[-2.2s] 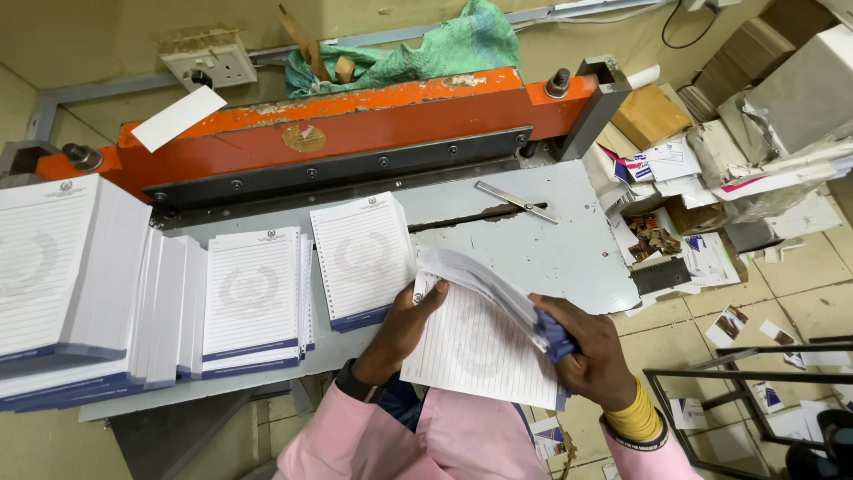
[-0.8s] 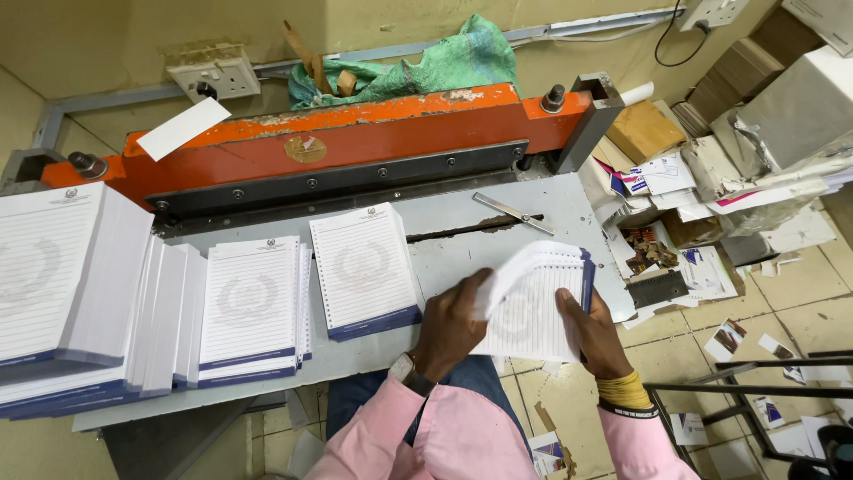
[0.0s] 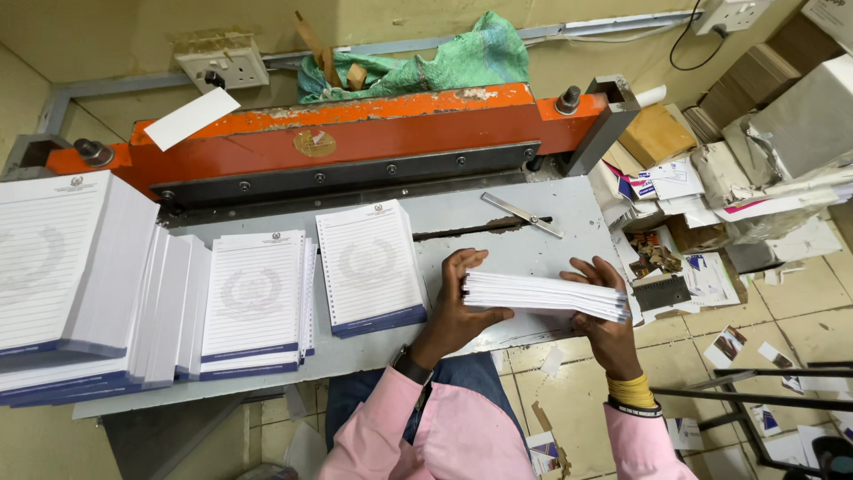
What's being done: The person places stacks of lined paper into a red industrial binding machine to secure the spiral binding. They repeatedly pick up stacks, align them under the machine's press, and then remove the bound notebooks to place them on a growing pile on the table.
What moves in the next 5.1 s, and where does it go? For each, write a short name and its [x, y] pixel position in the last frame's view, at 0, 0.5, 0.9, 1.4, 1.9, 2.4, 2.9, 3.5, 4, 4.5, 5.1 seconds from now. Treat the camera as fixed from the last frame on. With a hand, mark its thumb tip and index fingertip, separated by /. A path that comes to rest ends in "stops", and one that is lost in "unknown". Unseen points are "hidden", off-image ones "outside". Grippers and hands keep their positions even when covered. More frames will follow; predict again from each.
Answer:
thick stack of punched lined paper: [544, 295] [547, 288] [542, 291] [382, 219] [369, 257] stops
thick stack of punched lined paper: [255, 296] [255, 296] [255, 296] [255, 296] [255, 296] [287, 379] [472, 360] [559, 284] [546, 283] [525, 325] [538, 318]
left hand: [513, 321]/[474, 262] [509, 314]/[509, 270] [493, 310]/[476, 293] [402, 329]/[387, 310] [269, 252]/[280, 222] [281, 310]/[272, 318] [414, 389]/[433, 334] [516, 297]/[503, 286] [522, 295]/[505, 276] [481, 294]/[482, 282] [491, 312]/[481, 283]
right hand: [575, 324]/[598, 267] [575, 310]/[576, 291] [573, 324]/[578, 326] [416, 279]/[391, 254] [354, 409]/[356, 409] [305, 443]/[309, 413] [545, 361]/[542, 357] [595, 293]/[595, 294] [562, 303]/[577, 289] [589, 349]/[583, 323] [588, 326]/[593, 314]

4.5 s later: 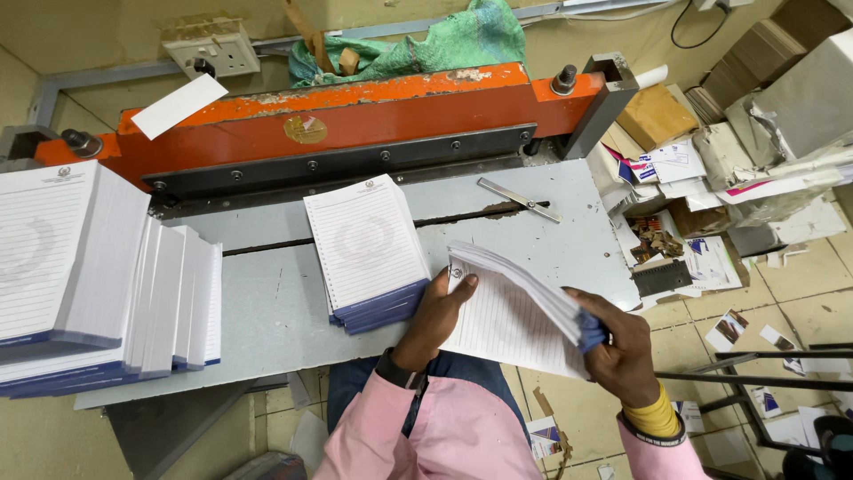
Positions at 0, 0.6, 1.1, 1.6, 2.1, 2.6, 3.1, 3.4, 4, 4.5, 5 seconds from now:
thick stack of punched lined paper: [520, 309] [533, 302] [554, 322] [539, 298] [554, 271] [547, 265] [547, 274] [562, 251] [502, 286] [354, 236] [356, 211]
left hand: [476, 279]/[478, 267] [485, 297]/[477, 268] [487, 326]/[521, 297] [498, 285]/[483, 275] [514, 274]/[495, 248] [503, 274]/[490, 256] [516, 257]/[499, 262] [522, 267]/[503, 243] [426, 302]/[420, 278] [325, 355]/[342, 363] [324, 354]/[341, 362]
right hand: [585, 333]/[579, 307] [584, 310]/[590, 298] [587, 305]/[582, 286] [589, 310]/[595, 289] [590, 284]/[598, 263] [576, 282]/[585, 256] [587, 272]/[588, 280] [592, 275]/[597, 258] [561, 293]/[566, 303] [394, 309]/[368, 271] [421, 276]/[388, 247]

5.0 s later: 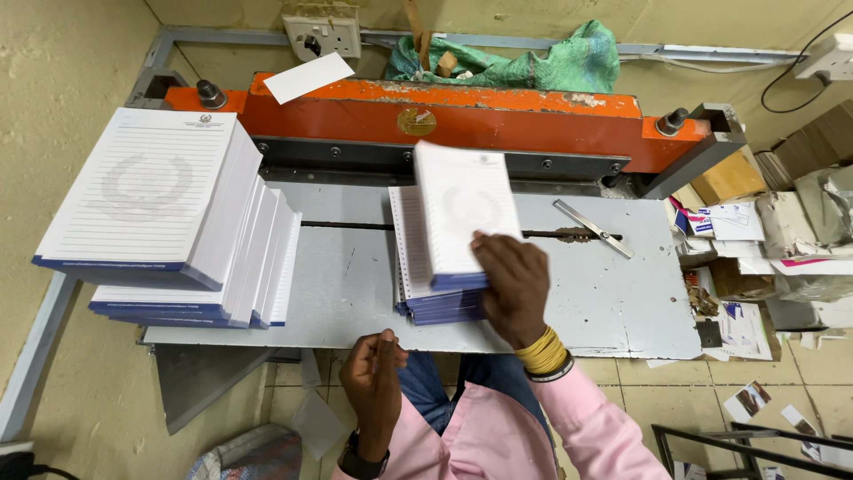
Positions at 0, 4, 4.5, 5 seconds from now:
thin stack of lined paper: [141, 187] [141, 177] [301, 240] [412, 284]
left hand: [389, 342]/[401, 353] [168, 237]/[148, 223] [53, 233]/[7, 200] [391, 347]/[401, 334]

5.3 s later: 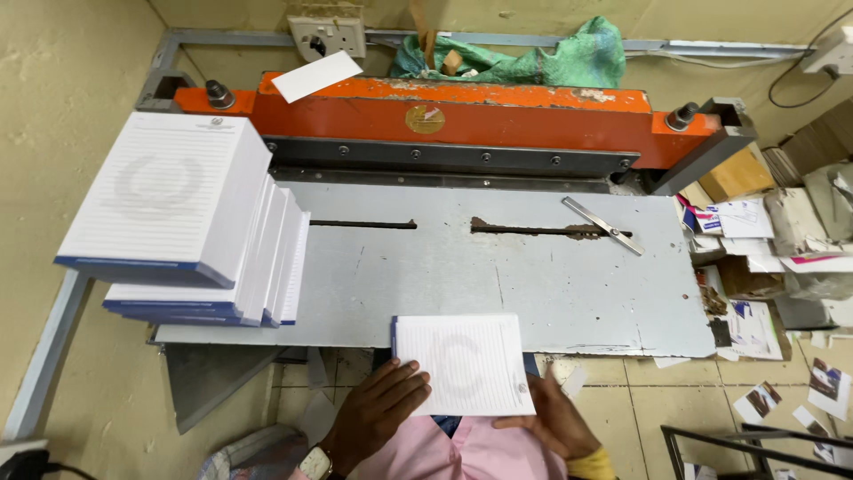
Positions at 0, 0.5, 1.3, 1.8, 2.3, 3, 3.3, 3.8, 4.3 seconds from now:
thin stack of lined paper: [461, 364] [478, 311] [147, 198] [137, 198] [150, 183] [416, 143] [456, 287] [501, 283] [512, 303]
left hand: [420, 400]/[431, 393] [429, 308]/[437, 294] [123, 256]/[119, 246] [56, 270]/[90, 240] [118, 277]/[99, 256] [377, 339]/[385, 302] [419, 317]/[425, 308] [458, 292]/[449, 275] [477, 305]/[465, 300]
right hand: [553, 413]/[531, 374] [523, 328]/[530, 331] [182, 292]/[164, 238] [165, 275]/[170, 246] [161, 245]/[182, 250] [469, 250]/[452, 241] [453, 356]/[449, 321] [558, 288]/[554, 275] [545, 309]/[544, 309]

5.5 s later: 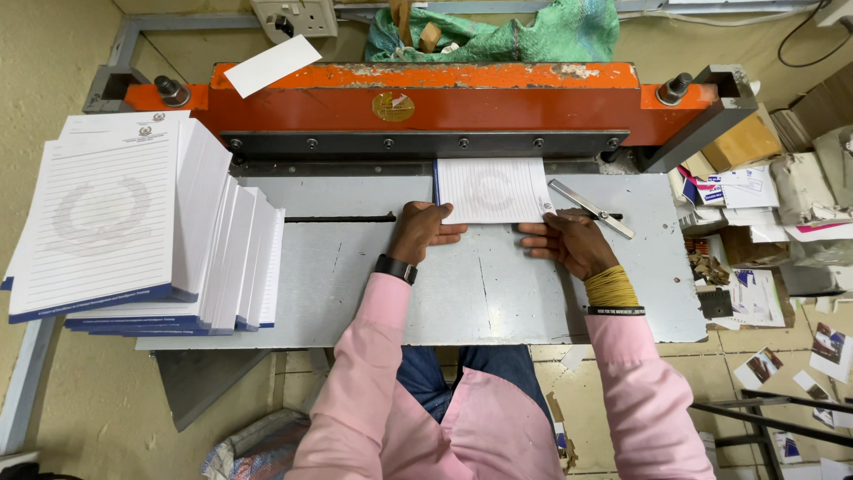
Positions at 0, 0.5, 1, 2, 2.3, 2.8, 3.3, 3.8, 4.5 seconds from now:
thin stack of lined paper: [492, 189] [491, 187] [491, 188] [494, 187] [494, 187] [491, 200] [508, 238] [507, 246] [326, 285]
left hand: [452, 213]/[447, 219] [450, 210]/[444, 213] [450, 208]/[443, 211] [454, 209]/[446, 210] [454, 208]/[446, 209] [449, 226]/[444, 228] [445, 278]/[452, 289] [444, 292]/[455, 307] [300, 368]/[305, 332]
right hand: [544, 221]/[542, 230] [542, 220]/[541, 226] [540, 216]/[536, 223] [543, 215]/[536, 220] [544, 215]/[536, 220] [545, 228]/[537, 235] [574, 291]/[555, 279] [577, 297]/[556, 289] [379, 282]/[381, 284]

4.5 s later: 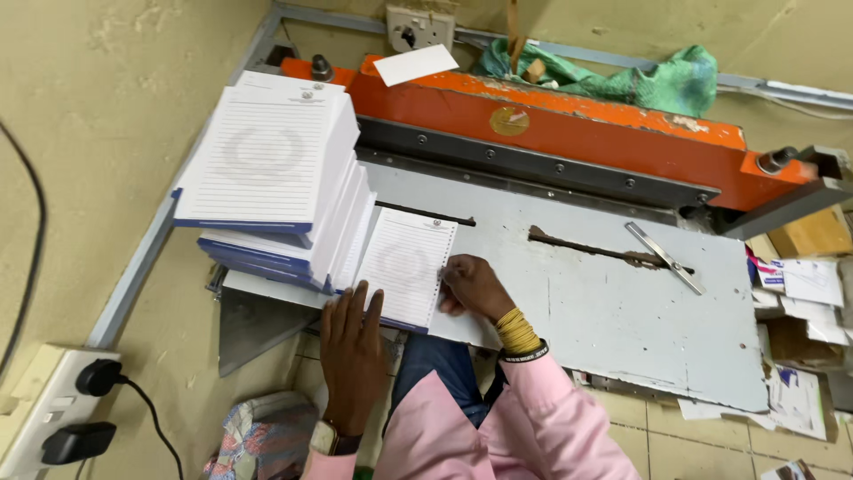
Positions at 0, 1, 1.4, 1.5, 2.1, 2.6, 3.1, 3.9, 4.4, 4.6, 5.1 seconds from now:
thin stack of lined paper: [257, 156] [257, 122] [585, 195] [561, 298] [583, 300] [577, 314] [569, 309] [573, 220] stops
left hand: [368, 336]/[382, 303] [421, 334]/[431, 325] [496, 330]/[495, 302] [514, 318]/[511, 308] [538, 292]/[538, 276] [542, 307]/[535, 301] [533, 304]/[522, 310] [532, 231]/[524, 236] [528, 224]/[516, 226] stops
right hand: [451, 275]/[449, 278] [291, 121]/[299, 133] [568, 298]/[554, 285] [532, 344]/[527, 334] [645, 322]/[646, 308] [614, 333]/[611, 329] [598, 338]/[594, 340] [621, 256]/[613, 265] [612, 253]/[608, 257] stops

